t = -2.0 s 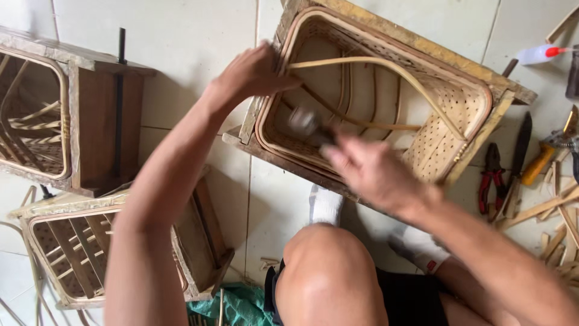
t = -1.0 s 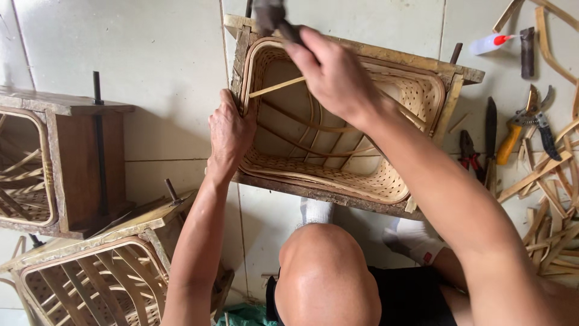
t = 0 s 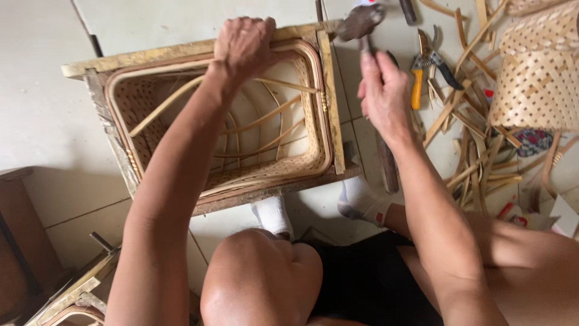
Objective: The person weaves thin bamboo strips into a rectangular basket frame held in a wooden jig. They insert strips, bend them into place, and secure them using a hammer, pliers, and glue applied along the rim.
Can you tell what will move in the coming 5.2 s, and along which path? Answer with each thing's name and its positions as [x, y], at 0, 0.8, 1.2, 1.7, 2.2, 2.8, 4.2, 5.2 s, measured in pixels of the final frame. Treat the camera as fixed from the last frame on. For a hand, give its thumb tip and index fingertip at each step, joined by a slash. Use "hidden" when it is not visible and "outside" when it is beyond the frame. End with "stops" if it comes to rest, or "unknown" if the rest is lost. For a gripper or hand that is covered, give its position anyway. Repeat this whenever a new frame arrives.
wooden jig with woven basket: [217, 122] [211, 124] [221, 127] [221, 129] [217, 134] [219, 132] [213, 132] [221, 142]
hammer: [373, 77] [352, 124] stops
red-handled pliers: [373, 114] [384, 118] [387, 111] [309, 120] [295, 115] [298, 110] [399, 119] [376, 129]
left hand: [294, 59]/[263, 41] [297, 67]/[272, 40] [296, 59]/[277, 32] [287, 50]/[280, 26] [286, 51]/[284, 20] [299, 64]/[280, 29] [253, 205]/[255, 186] [258, 209]/[257, 173]
right hand: [366, 61]/[358, 62] [380, 129]/[393, 121] [385, 125]/[397, 123] [313, 137]/[297, 121] [289, 129]/[281, 112] [294, 128]/[283, 119] [393, 143]/[406, 130] [428, 22]/[433, 22]

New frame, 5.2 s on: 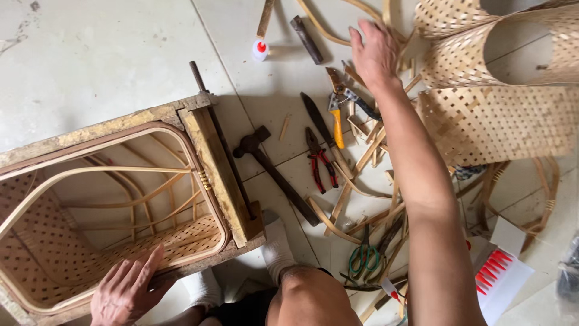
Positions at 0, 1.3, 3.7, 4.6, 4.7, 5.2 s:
wooden jig with woven basket: [109, 213] [123, 197] hidden [104, 191] [75, 191] [100, 194]
long bamboo strip: hidden [123, 190] [93, 186] stops
long bamboo strip: hidden hidden hidden hidden [410, 190] [318, 184]
left hand: [168, 276]/[157, 243] [12, 278]/outside unknown
right hand: [352, 35]/[359, 32] outside [372, 169]/[371, 165] [424, 154]/[424, 151] [420, 142]/[419, 134] [283, 210]/[280, 187]

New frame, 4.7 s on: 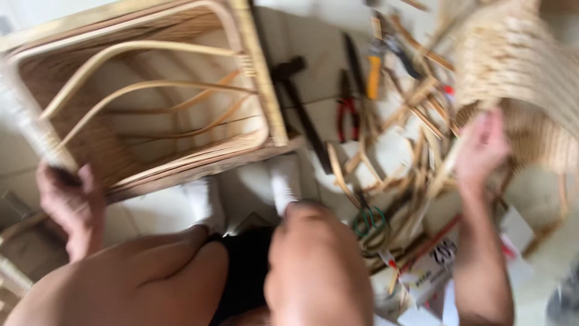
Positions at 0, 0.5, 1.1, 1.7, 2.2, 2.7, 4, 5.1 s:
wooden jig with woven basket: [140, 95] [116, 107] [109, 105] [98, 102] [100, 102] [95, 104] [142, 94] [142, 94]
woven bamboo sleeve: [520, 91] [520, 91] [520, 91] [520, 91] [520, 91] [520, 91] outside outside
dark patterned cloth: [352, 153] [352, 153] [352, 153] [352, 153] [352, 153] [352, 153] [352, 153] [303, 162]
long bamboo strip: [443, 177] [387, 137] [161, 118] [208, 118] [203, 119] [185, 110] [187, 98] [187, 98]
left hand: [87, 169]/[59, 160] [86, 172]/[40, 169] [81, 175]/[31, 170] [78, 172]/[26, 165] [76, 172]/[55, 159] [81, 169]/[17, 161] [70, 162]/[16, 153] [339, 162]/[340, 146]
right hand: [475, 121]/[474, 114] [349, 140]/[347, 122] outside [41, 160]/[29, 155] [61, 169]/[64, 165] [86, 151]/[58, 121] outside outside

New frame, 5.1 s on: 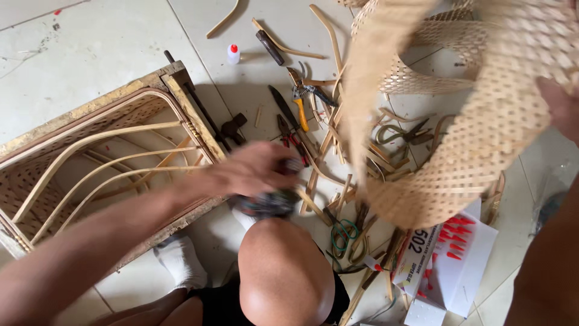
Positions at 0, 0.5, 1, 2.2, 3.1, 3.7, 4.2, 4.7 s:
wooden jig with woven basket: [100, 177] [100, 177] [100, 177] [104, 196] [117, 188] [105, 199] [111, 196] [109, 193]
dark-bladed knife: [287, 113] [287, 113] [287, 113] [287, 113] [287, 113] [288, 108] [233, 202] [204, 219]
woven bamboo sleeve: [461, 118] [464, 55] outside hidden hidden hidden hidden hidden
dark patterned cloth: [270, 195] [108, 190] [205, 153] [382, 203] stops
left hand: [292, 182]/[290, 170] [90, 141]/[106, 159] [194, 113]/[192, 129] [177, 254]/[156, 230] [172, 257]/[147, 231] [181, 247]/[165, 227] [175, 235]/[172, 221] [180, 239]/[166, 217]
right hand: [535, 95]/[535, 90] [502, 88]/[501, 84] unknown

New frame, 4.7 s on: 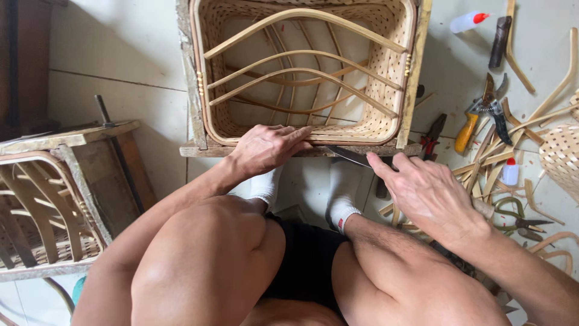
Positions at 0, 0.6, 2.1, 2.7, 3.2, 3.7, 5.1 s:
wooden jig with woven basket: [303, 68] [300, 68] [293, 73] [287, 64] [292, 67] [291, 66] [303, 59]
dark-bladed knife: [357, 158] [437, 161] [427, 125] stops
short bamboo strip: hidden hidden [518, 173] [406, 59] [401, 49] [396, 55] [397, 51]
left hand: [307, 153]/[309, 124] [303, 158]/[299, 131] [297, 161]/[301, 134] [294, 159]/[302, 131] [297, 134]/[295, 121] [366, 9]/outside [349, 14]/outside
right hand: [400, 184]/[375, 155] [468, 189]/[442, 159] [540, 145]/[554, 130] [412, 14]/outside [388, 23]/[396, 3] [381, 14]/[384, 1] unknown

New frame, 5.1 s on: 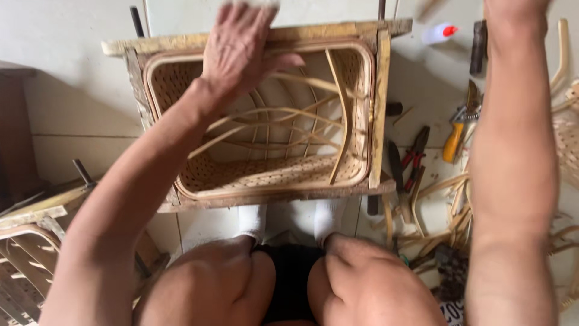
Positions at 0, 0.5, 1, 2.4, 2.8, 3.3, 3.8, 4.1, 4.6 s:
wooden jig with woven basket: [261, 118] [273, 117] [263, 121] [246, 119] [270, 115] [272, 116] [270, 115] [266, 109] [264, 109]
short bent bamboo strip: hidden [332, 153] [315, 126] [313, 115] stops
short bent bamboo strip: [498, 63] [498, 63] [498, 63] [475, 36] [472, 112] [289, 119] stops
left hand: [301, 65]/[270, 10] [283, 209]/[283, 180] [281, 210]/[284, 178] [235, 217]/[239, 178] [258, 211]/[257, 185] [260, 214]/[261, 183] [244, 143]/[247, 130] [250, 57]/[266, 27] [237, 68]/[250, 43]

